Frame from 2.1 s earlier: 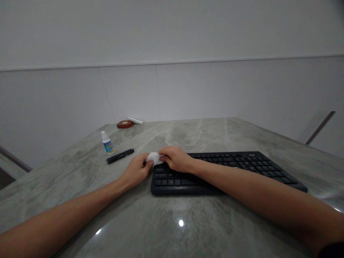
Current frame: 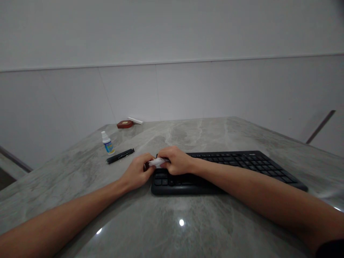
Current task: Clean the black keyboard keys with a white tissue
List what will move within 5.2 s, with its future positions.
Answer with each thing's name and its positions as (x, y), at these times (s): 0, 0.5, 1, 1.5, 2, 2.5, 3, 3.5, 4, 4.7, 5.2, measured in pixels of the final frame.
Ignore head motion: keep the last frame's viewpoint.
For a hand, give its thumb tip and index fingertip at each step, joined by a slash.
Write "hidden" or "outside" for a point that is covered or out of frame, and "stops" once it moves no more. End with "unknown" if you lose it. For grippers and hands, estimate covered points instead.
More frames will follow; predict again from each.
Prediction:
white tissue: (157, 162) (156, 160) (158, 162) (161, 154) (162, 160) stops
left hand: (155, 166)/(155, 168) (154, 164)/(155, 166) (154, 165)/(155, 167) (155, 161)/(157, 160) (149, 165)/(156, 165) stops
right hand: (164, 165)/(162, 166) (164, 163)/(161, 164) (163, 165)/(160, 165) (161, 161)/(154, 148) (161, 165)/(158, 157) (162, 165)/(159, 158) (161, 163)/(159, 155) (161, 165)/(157, 157) stops

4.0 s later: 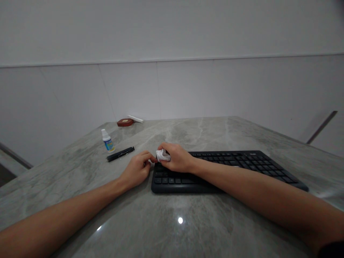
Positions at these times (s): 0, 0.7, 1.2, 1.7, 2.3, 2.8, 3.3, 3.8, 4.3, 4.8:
right hand: (162, 161)/(158, 154) (162, 162)/(158, 155) (162, 162)/(158, 157) (162, 161)/(159, 155) (163, 162)/(158, 156) (165, 160)/(161, 155) (166, 161)/(164, 159) (166, 161)/(165, 160) (166, 164)/(164, 162) (160, 164)/(156, 161)

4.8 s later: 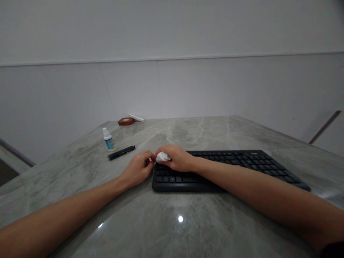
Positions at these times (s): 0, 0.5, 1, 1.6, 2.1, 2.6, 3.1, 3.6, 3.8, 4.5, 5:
white tissue: (162, 157) (163, 159) (167, 150) (171, 154) (168, 157) (168, 153) (168, 154) (170, 153) (167, 155) (166, 158) (166, 158)
left hand: (151, 163)/(156, 164) (152, 162)/(157, 161) (154, 163)/(161, 162) (158, 167)/(167, 165) (157, 166)/(167, 166) (157, 165)/(164, 167) stops
right hand: (161, 162)/(157, 160) (164, 162)/(159, 162) (163, 155)/(162, 155) (168, 160)/(169, 161) (168, 161)/(169, 163) (167, 159)/(166, 158) (167, 160)/(169, 162) (168, 159)/(170, 160) (168, 160)/(168, 161) (166, 161)/(168, 165) (170, 162)/(168, 166)

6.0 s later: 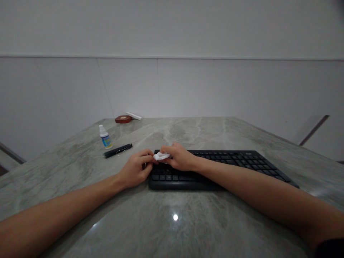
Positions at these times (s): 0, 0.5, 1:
left hand: (152, 163)/(159, 166) (152, 162)/(160, 165) (154, 166)/(165, 165)
right hand: (161, 159)/(162, 159) (164, 156)/(167, 157) (166, 158)/(169, 159)

